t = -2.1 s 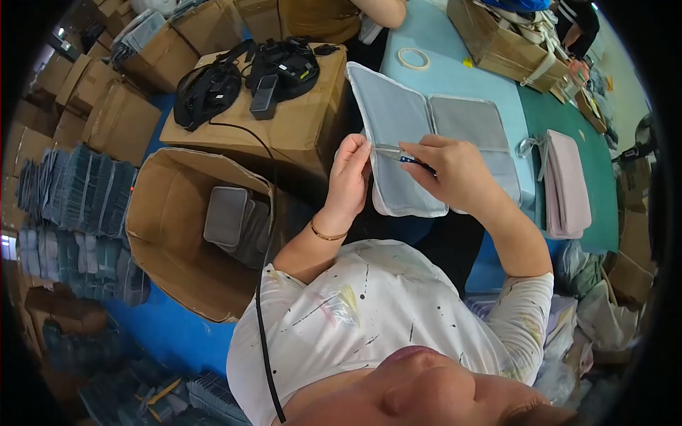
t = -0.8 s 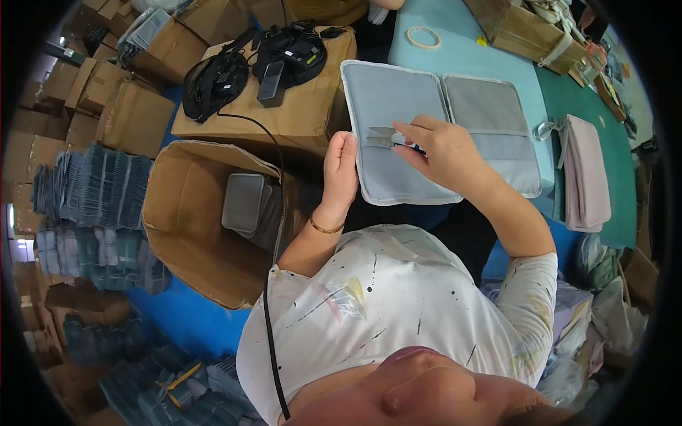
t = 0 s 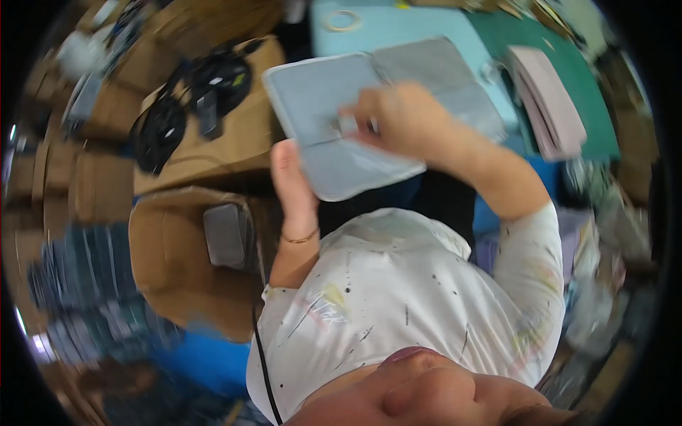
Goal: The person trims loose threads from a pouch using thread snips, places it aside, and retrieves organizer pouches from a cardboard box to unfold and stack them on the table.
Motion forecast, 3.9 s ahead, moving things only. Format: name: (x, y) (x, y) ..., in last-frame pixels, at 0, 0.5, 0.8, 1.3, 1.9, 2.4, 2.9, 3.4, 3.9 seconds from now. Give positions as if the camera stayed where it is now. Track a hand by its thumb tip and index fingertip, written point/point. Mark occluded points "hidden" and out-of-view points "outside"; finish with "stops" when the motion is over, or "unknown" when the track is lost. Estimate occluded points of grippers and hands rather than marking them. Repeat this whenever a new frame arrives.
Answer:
pink zip pouch with grey lining: (384, 112) (400, 110) (374, 110) (361, 108) (411, 112) (403, 155) (387, 203) (382, 204) (401, 201)
blue-handled thread snips: (357, 126) (475, 58) (479, 63) (465, 59) stops
left hand: (289, 144)/(301, 144) (331, 194)/(331, 176) (276, 170)/(270, 156) (327, 142)/(299, 126) (374, 141)/(371, 115) (371, 163)/(362, 146) (392, 190)/(398, 163) (400, 199)/(393, 181) (386, 205)/(387, 190)
right hand: (355, 136)/(353, 117) (475, 64)/(479, 55) (482, 70)/(485, 58) (468, 68)/(471, 61) (460, 143)/(462, 126) (437, 164)/(457, 147) (427, 161)/(422, 160) (427, 184)/(424, 176) (458, 192)/(446, 176)

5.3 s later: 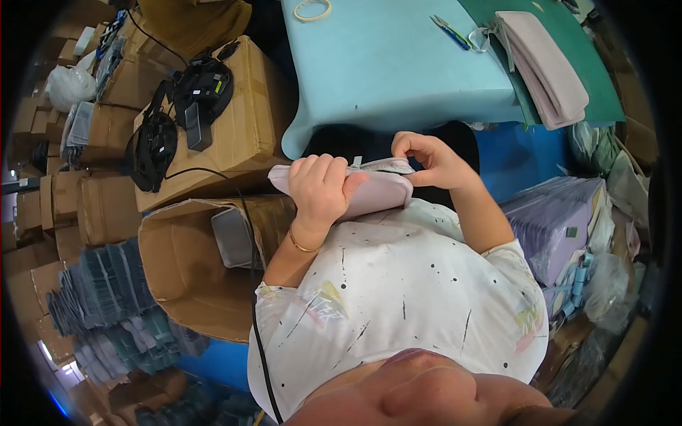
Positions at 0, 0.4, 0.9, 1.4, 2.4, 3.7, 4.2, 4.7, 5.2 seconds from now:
pink zip pouch with grey lining: (360, 190) (355, 187) (343, 175) (344, 160) (403, 193) (384, 201) (350, 173) (358, 170) (358, 185)
left hand: (365, 171)/(342, 168) (357, 167)/(342, 145) (328, 146)/(323, 127) (236, 139)/(238, 132) (366, 161)/(356, 157) (318, 184)/(316, 186) (278, 172)/(289, 174) (292, 175)/(299, 182) (309, 156)/(307, 153)
right hand: (405, 183)/(401, 167) (386, 149)/(374, 135) (384, 141)/(373, 134) (402, 166)/(402, 156) (438, 165)/(436, 151) (447, 155)/(438, 147) (414, 173)/(427, 153) (428, 149)/(429, 145) (425, 193)/(423, 185)

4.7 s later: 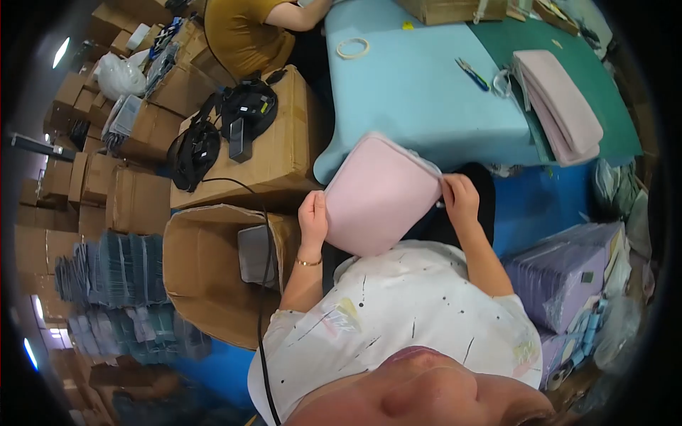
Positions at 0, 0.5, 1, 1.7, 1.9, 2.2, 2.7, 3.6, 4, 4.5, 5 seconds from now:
pink zip pouch with grey lining: (378, 195) (375, 206) (376, 216) (385, 208) (376, 205) (357, 203) (351, 203) (359, 181) (332, 141) (366, 114) (365, 113)
left hand: (319, 193)/(325, 201) (335, 174)/(334, 173) (343, 184)/(343, 190) (345, 170)/(348, 178) (322, 165)/(329, 170) (297, 163)/(309, 166) (288, 167)/(303, 166) (318, 176)/(273, 157) (318, 194)/(265, 190) (368, 179)/(375, 158) (394, 149)/(395, 145)
right hand: (443, 182)/(445, 178) (436, 219)/(435, 212) (444, 225)/(446, 211) (420, 196)/(411, 172) (432, 198)/(421, 187) (430, 203)/(420, 190) (427, 199)/(416, 187) (414, 219)/(406, 200) (428, 120)/(409, 107) (419, 145)/(420, 132) (444, 99)/(448, 88)

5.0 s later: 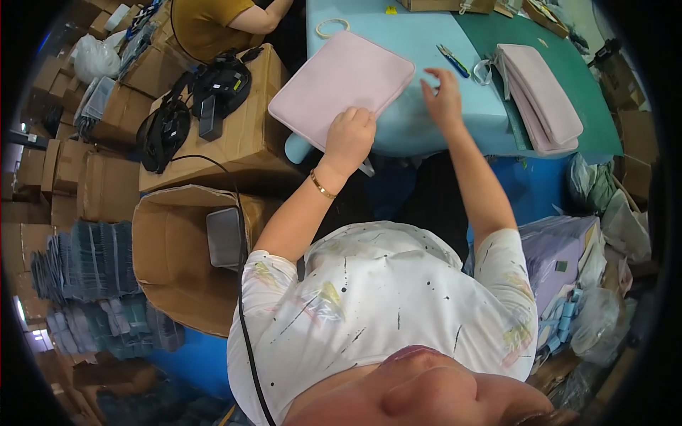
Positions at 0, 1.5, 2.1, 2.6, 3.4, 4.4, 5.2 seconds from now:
pink zip pouch with grey lining: (341, 89) (352, 88) (357, 89) (359, 90) (361, 89) (362, 91) (354, 89)
blue-handled thread snips: (454, 61) (403, 148) (386, 136) (383, 134) hidden (397, 131) (375, 146)
left hand: (369, 127)/(370, 123) (369, 125)/(371, 118) (370, 120)/(361, 113) (370, 116)/(359, 109) (370, 116)/(358, 107) (349, 124)/(338, 108) (343, 133)/(341, 120)
right hand: (423, 81)/(428, 70) (388, 156)/(398, 142) (379, 146)/(387, 129) (377, 144)/(383, 131) unknown

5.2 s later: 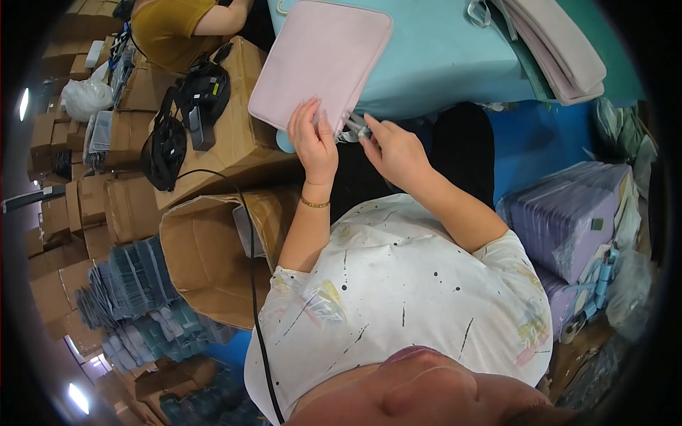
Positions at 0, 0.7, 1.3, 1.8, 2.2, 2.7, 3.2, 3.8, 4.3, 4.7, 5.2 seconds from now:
pink zip pouch with grey lining: (322, 66) (322, 71) (308, 77) (300, 82) (297, 99) (312, 133) (323, 140) (306, 115) (312, 117) (316, 130) (317, 146)
blue-handled thread snips: (359, 127) (410, 94) (435, 23) stops
left hand: (322, 118)/(317, 105) (289, 147)/(282, 144) (288, 140)/(308, 131) (321, 137)/(328, 128) (311, 172)/(313, 160) (271, 176)/(288, 164) (260, 169)/(271, 166) (303, 158)/(303, 141) (308, 165)/(306, 148) (317, 175)/(313, 159) (257, 151)/(259, 144)
right hand: (366, 141)/(368, 119) (409, 108)/(416, 82) (396, 41)/(382, 16) (383, 65)/(362, 50) (384, 113)/(366, 94) (367, 121)/(373, 100) (387, 153)/(384, 144) (394, 154)/(391, 131) (408, 109)/(399, 103) (400, 120)/(389, 122) (396, 157)/(390, 151)

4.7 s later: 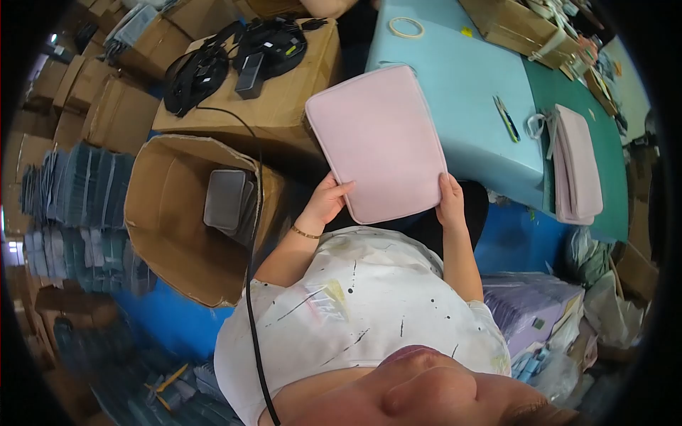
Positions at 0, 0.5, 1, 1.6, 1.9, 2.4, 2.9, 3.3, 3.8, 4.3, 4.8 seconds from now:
pink zip pouch with grey lining: (377, 144) (372, 158) (359, 170) (366, 197) (368, 197) (375, 199) (371, 200) (371, 198) (371, 198) (372, 198) (374, 203)
blue-handled thread snips: (507, 119) (507, 119) (507, 119) (501, 113) (498, 119) (438, 172) (429, 171) (413, 178) (410, 176) (433, 173) (437, 174)
left hand: (352, 182)/(353, 166) (312, 129)/(314, 125) (379, 120)/(376, 119) (394, 150)/(387, 152) (379, 149)/(389, 145) (394, 172)/(403, 162) (391, 164)/(395, 157) (391, 162)/(395, 155) (390, 164)/(396, 157) (395, 149)/(392, 147) (414, 175)/(405, 174)
right hand: (442, 175)/(430, 171) (423, 201)/(417, 194) (423, 214)/(418, 202) (504, 117)/(505, 111) (501, 120)/(502, 118) (425, 175)/(427, 169) (419, 176)/(425, 164) (411, 188)/(419, 169) (410, 186)/(417, 167) (424, 179)/(425, 172) (426, 180)/(430, 175)

